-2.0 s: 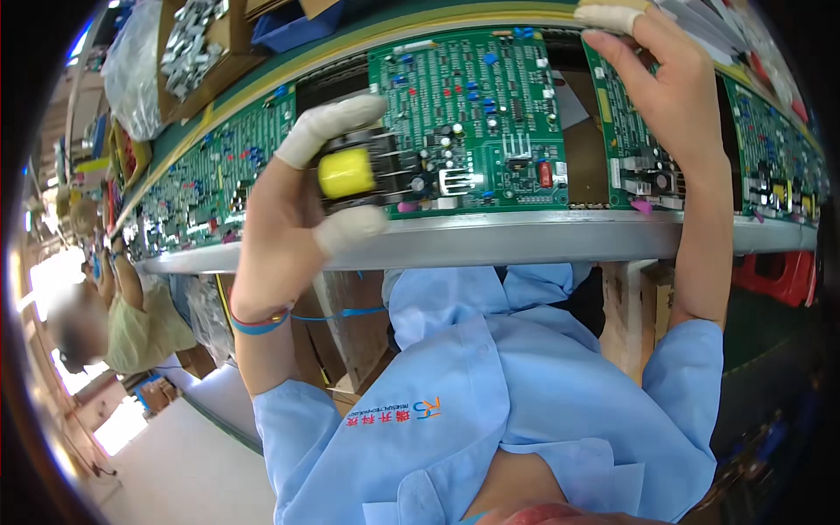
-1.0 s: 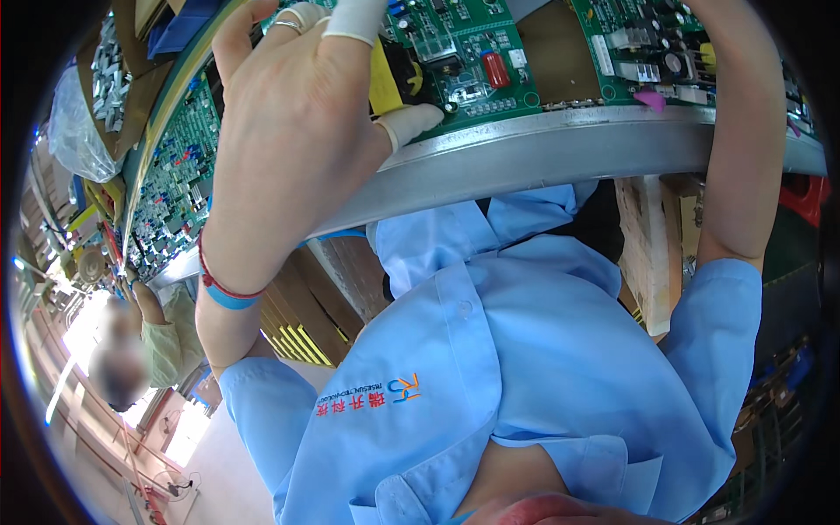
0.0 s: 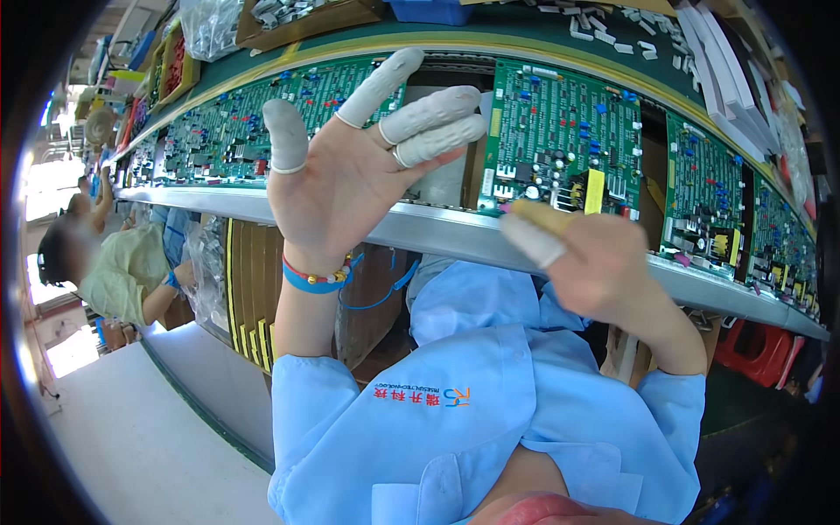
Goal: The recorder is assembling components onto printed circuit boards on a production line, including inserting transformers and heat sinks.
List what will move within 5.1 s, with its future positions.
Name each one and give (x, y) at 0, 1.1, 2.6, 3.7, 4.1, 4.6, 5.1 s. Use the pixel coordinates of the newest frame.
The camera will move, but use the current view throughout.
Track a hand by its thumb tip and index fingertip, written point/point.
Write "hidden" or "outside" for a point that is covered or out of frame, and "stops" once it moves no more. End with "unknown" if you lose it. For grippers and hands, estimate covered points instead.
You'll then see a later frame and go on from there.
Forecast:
green circuit board: (564, 144) (630, 153) (585, 139) (615, 148) (646, 150) (643, 151) (627, 158)
green circuit board: (348, 105) (348, 105) (348, 105) (348, 105) (348, 105) (348, 105) (310, 111)
green circuit board: (256, 131) (256, 131) (256, 131) (256, 131) (256, 131) (229, 130) (241, 121)
left hand: (248, 106)/(416, 64) (256, 146)/(358, 112) (541, 113)/(542, 126) (568, 134)/(596, 140) (544, 163)/(545, 123) (243, 113)/(246, 100) (253, 104)/(251, 107)
right hand: (544, 252)/(520, 219) (546, 230)/(529, 195) (536, 228)/(545, 223) (552, 213)/(555, 209) (608, 213)/(600, 182) (573, 110)/(561, 81) (532, 31)/(529, 14)

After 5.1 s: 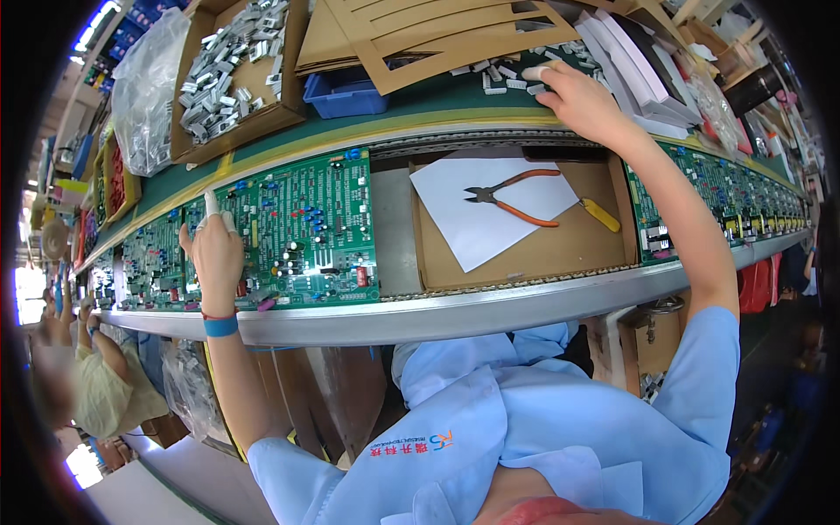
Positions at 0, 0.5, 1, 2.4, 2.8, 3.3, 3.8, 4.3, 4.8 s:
green circuit board: (315, 230) (468, 209) (500, 213) stops
green circuit board: (217, 247) (330, 226) (352, 224) stops
small white connector: hidden hidden hidden (397, 200) (416, 244) (428, 257) (425, 262) (438, 263) (438, 263)
long white connector: hidden hidden hidden (486, 92) (465, 135) stops
left hand: (225, 222)/(223, 224) (348, 199)/(333, 159) (403, 154)/(403, 126) (393, 209)/(390, 190) (407, 258)/(399, 260) (419, 267)/(408, 276) (421, 263)/(404, 275) (473, 93)/(463, 101) (359, 147)/(348, 143)
right hand: (543, 96)/(535, 76) (534, 84)/(538, 73) (544, 79)/(540, 72) (503, 92)/(500, 84) (477, 126)/(475, 123) (477, 123)/(473, 117) (541, 99)/(531, 89) (547, 92)/(532, 80) (464, 112)/(451, 103)

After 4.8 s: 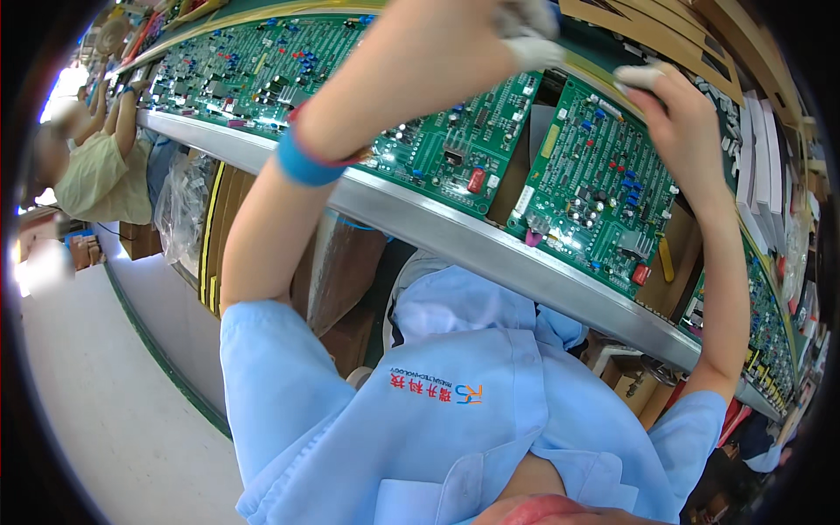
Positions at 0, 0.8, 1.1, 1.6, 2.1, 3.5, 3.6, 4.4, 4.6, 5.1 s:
small white connector: hidden (297, 114) (319, 123) (341, 127) (334, 127) (391, 137) stops
long white connector: (622, 89) hidden hidden hidden hidden (486, 45) stops
left hand: (541, 46)/(526, 36) (307, 122)/(310, 106) (317, 128)/(318, 124) (344, 123)/(329, 130) (343, 117)/(317, 147) outside outside outside outside (522, 20)/(526, 3)
right hand: (632, 91)/(625, 74) (440, 19)/(433, 15) (440, 22)/(433, 18) (444, 21)/(432, 12) (439, 20)/(423, 11) (779, 179)/(783, 159) (779, 172)/(783, 152) (783, 161)/(786, 150) (786, 161)/(792, 154) (656, 214)/(659, 187)

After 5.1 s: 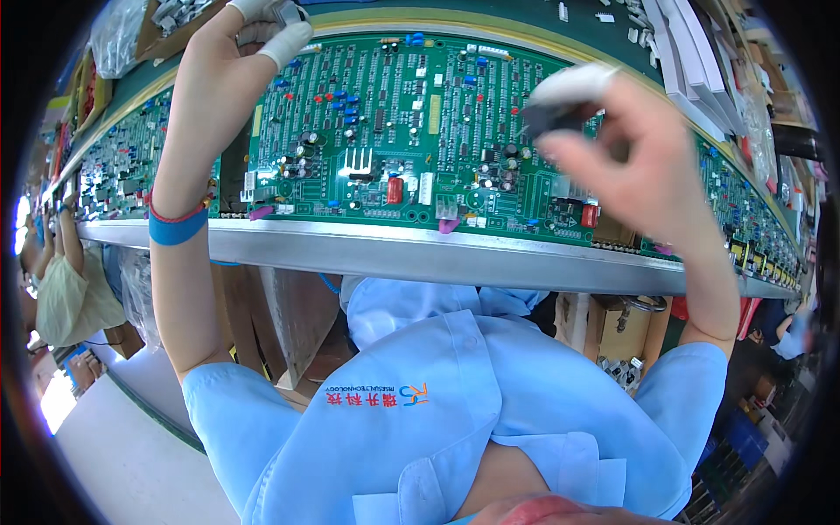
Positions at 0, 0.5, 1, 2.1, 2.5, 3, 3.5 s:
small aluminium heat sink: (289, 13) (305, 72) (445, 165) (465, 178) (473, 184) (473, 184) hidden
black rectangular relay: (549, 118) (483, 173) (484, 178) (484, 178) (484, 178) (484, 178) hidden
black rectangular relay: hidden hidden (540, 123) (571, 132) (578, 128) (491, 130) (280, 158)
left hand: (319, 7)/outside (293, 102)/(304, 60) (416, 166)/(456, 137) (445, 191)/(507, 144) (345, 53)/(374, 12) outside unknown
right hand: (553, 148)/(548, 113) (495, 187)/(489, 160) (525, 148)/(517, 109) (556, 149)/(546, 112) (574, 150)/(563, 109) (497, 149)/(471, 115) (301, 158)/(270, 147)

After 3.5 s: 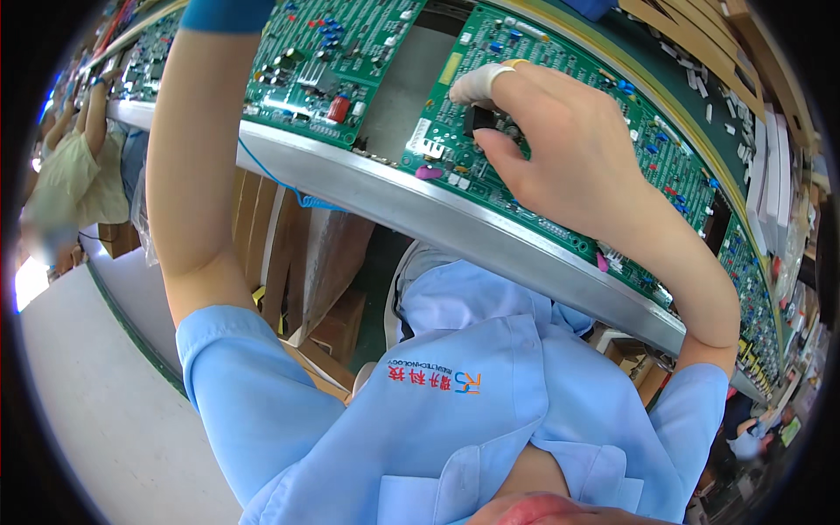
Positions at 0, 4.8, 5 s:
black rectangular relay: (479, 121) (518, 166) (518, 166)
right hand: (499, 133)/(478, 105) (654, 285)/(656, 261) (656, 265)/(661, 246)

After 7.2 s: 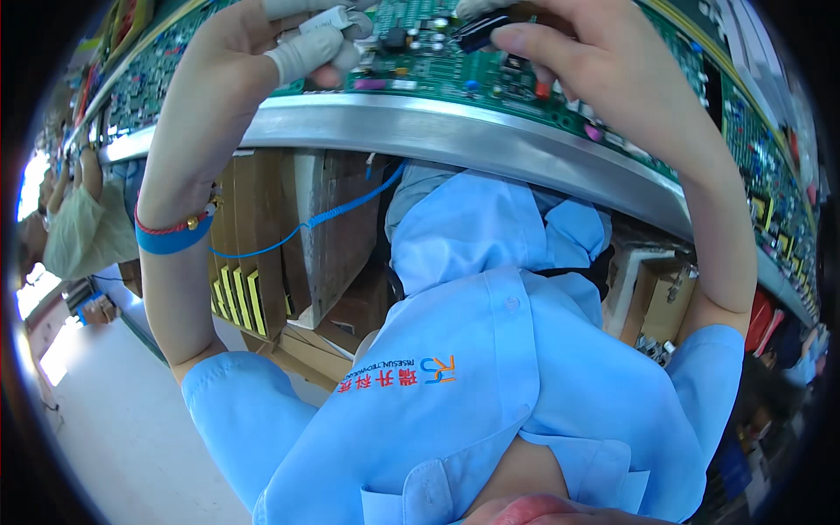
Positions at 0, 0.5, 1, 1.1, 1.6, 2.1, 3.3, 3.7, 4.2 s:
black cylindrical capacitor: (483, 31) (408, 59) hidden hidden hidden (408, 40) hidden hidden hidden
white ceramic block component: (325, 24) hidden hidden hidden hidden (511, 72) stops
yellow transformer: hidden hidden hidden hidden hidden hidden hidden (155, 196) (409, 226)
finned aluminium heat sink: hidden hidden hidden hidden hidden hidden (670, 350) (668, 321) (672, 289)
left hand: (288, 52)/(328, 8) (255, 51)/(282, 44) (390, 77)/(366, 56) (427, 63)/(413, 44) (454, 82)/(439, 61) (175, 190)/(169, 182) (167, 172)/(173, 154) (134, 183)/(141, 158) (400, 174)/(421, 156)
right hand: (487, 33)/(492, 24) (411, 69)/(430, 53) (512, 70)/(483, 29) (570, 102)/(547, 52) (635, 140)/(631, 104) (713, 138)/(706, 109) (667, 345)/(670, 347) (662, 325)/(674, 326) (665, 290)/(675, 289)

